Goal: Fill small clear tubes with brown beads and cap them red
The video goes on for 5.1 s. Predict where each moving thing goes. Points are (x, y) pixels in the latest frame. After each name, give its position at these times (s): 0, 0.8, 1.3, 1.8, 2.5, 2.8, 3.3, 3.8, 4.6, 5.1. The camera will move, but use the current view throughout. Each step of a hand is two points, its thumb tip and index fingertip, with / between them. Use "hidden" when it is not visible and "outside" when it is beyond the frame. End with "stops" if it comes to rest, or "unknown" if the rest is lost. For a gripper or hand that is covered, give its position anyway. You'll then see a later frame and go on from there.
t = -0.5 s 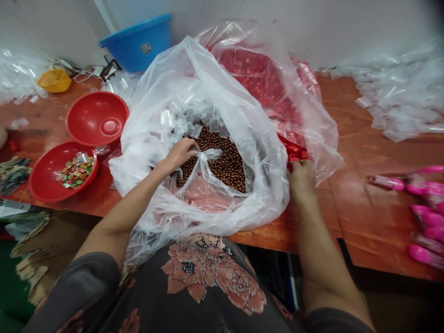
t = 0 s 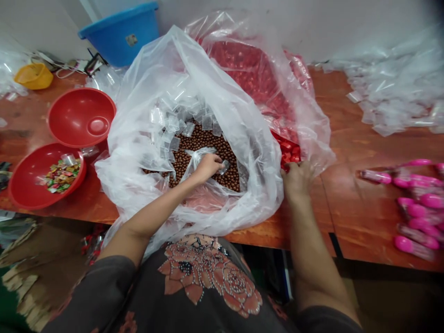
small clear tube: (223, 166) (228, 159) (216, 166) (217, 178) (216, 185) (219, 186) (222, 190) (220, 191) (199, 174) (202, 175)
red plastic cap: hidden (310, 160) (277, 166) (219, 163) (212, 175) (214, 176) (218, 177) (218, 179) (190, 161) (195, 164)
left hand: (226, 166)/(225, 166) (230, 165)/(228, 158) (216, 174)/(218, 162) (215, 188)/(220, 175) (214, 194)/(220, 182) (216, 195)/(220, 181) (220, 197)/(224, 181) (212, 180)/(219, 179) (190, 166)/(197, 161) (183, 160)/(203, 157)
right hand: (281, 169)/(284, 167) (303, 164)/(311, 159) (274, 171)/(277, 158) (225, 174)/(222, 160) (214, 196)/(215, 169) (211, 198)/(216, 170) (230, 182)/(222, 174) (210, 199)/(218, 175) (230, 170)/(227, 165) (228, 168)/(228, 165)

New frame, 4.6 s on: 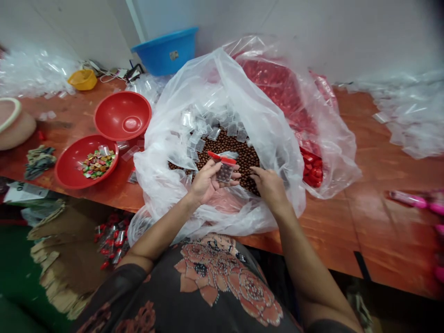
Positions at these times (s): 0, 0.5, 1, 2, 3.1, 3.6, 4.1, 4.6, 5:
small clear tube: (225, 173) (227, 175) (232, 184) (232, 182) hidden (130, 175) stops
red plastic cap: (222, 158) (226, 162) (234, 172) (235, 171) hidden hidden hidden hidden hidden
small clear tube: hidden hidden hidden hidden hidden hidden (217, 127) (234, 166) (242, 168)
red plastic cap: hidden hidden hidden hidden hidden hidden (319, 163) (319, 175) (310, 197)
left hand: (223, 162)/(228, 160) (216, 157)/(234, 157) (227, 164)/(238, 161) (230, 166)/(237, 159) (117, 150)/(146, 156) (215, 140)/(219, 144) (214, 134)/(216, 137) (238, 172)/(239, 167) (242, 171)/(243, 168)
right hand: (253, 173)/(249, 170) (254, 170)/(253, 168) (243, 172)/(239, 171) (228, 192)/(237, 161) (304, 172)/(304, 171) (300, 171)/(299, 170) (318, 164)/(316, 161) (336, 173)/(334, 167) (314, 191)/(315, 180)

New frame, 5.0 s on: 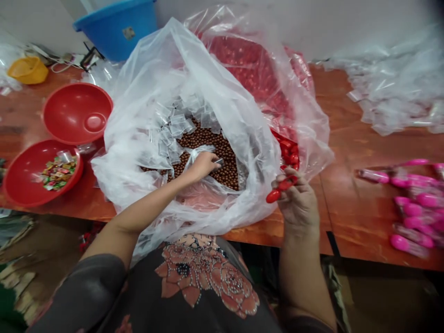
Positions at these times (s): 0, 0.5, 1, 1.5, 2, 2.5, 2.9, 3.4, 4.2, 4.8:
small clear tube: (219, 162) (230, 160) (217, 169) (217, 166) (227, 160) (230, 161) (225, 162) (225, 167) (218, 172) (218, 178)
red plastic cap: (280, 190) (251, 184) (237, 165) (237, 162) (248, 167) (249, 169) (248, 167) (237, 157) (229, 161) (228, 165)
left hand: (219, 166)/(220, 161) (229, 165)/(231, 158) (218, 178)/(222, 165) (215, 175)/(218, 163) (225, 165)/(227, 158) (229, 166)/(231, 158) (224, 167)/(223, 158) (223, 174)/(228, 160) (219, 181)/(225, 167) (218, 188)/(226, 175)
right hand: (283, 185)/(285, 172) (251, 185)/(251, 172) (238, 171)/(239, 160) (238, 167)/(239, 156) (249, 173)/(250, 162) (249, 174)/(251, 164) (249, 174)/(252, 164) (238, 163)/(239, 151) (232, 169)/(230, 155) (232, 172)/(229, 153)

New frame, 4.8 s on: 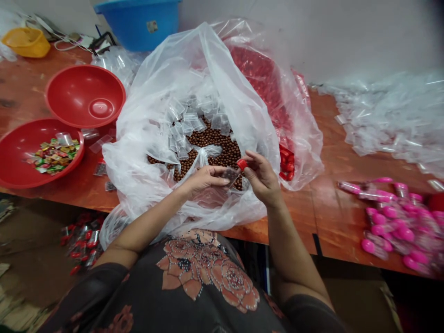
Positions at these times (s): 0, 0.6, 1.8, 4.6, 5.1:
small clear tube: (231, 175) (226, 173) (218, 186) hidden hidden
red plastic cap: (242, 164) (231, 167) (228, 179) hidden hidden
small clear tube: hidden hidden hidden (198, 148) (231, 162)
left hand: (232, 183)/(238, 173) (230, 180)/(235, 167) (218, 164)/(228, 166) (201, 153)/(202, 150) (231, 161)/(232, 161)
right hand: (245, 171)/(245, 152) (235, 171)/(230, 161) (222, 190)/(230, 171) unknown

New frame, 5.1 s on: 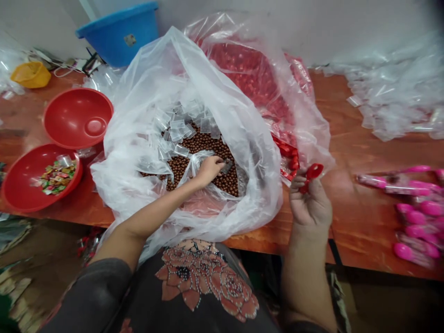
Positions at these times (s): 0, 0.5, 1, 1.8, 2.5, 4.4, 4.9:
small clear tube: (225, 166) (229, 162) (217, 174) (209, 193) (206, 192) hidden hidden
red plastic cap: (312, 176) (247, 179) (223, 166) (211, 183) (209, 179) hidden hidden
small clear tube: hidden hidden hidden hidden hidden (178, 150) (209, 162)
left hand: (225, 165)/(226, 165) (228, 166)/(228, 160) (213, 180)/(214, 171) (208, 170)/(216, 175) (199, 161)/(218, 182) (181, 151)/(175, 149) (211, 166)/(208, 158)
right hand: (308, 176)/(302, 172) (250, 181)/(245, 173) (228, 171)/(224, 160) (201, 201)/(205, 178) (200, 199)/(207, 172) (280, 159)/(280, 157) unknown

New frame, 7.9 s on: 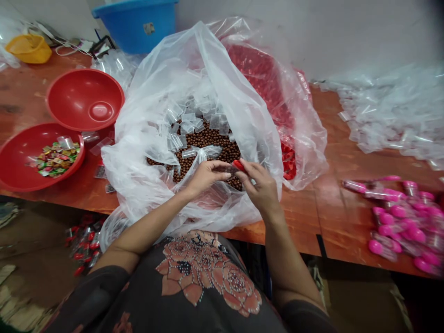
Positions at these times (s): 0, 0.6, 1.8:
small clear tube: (232, 171) (223, 180) (204, 173)
red plastic cap: (239, 166) (225, 170) (212, 164)
left hand: (233, 176)/(234, 168) (223, 158)/(229, 166) (202, 151)/(215, 156)
right hand: (237, 175)/(236, 158) (216, 184)/(222, 164) (231, 172)/(227, 170)

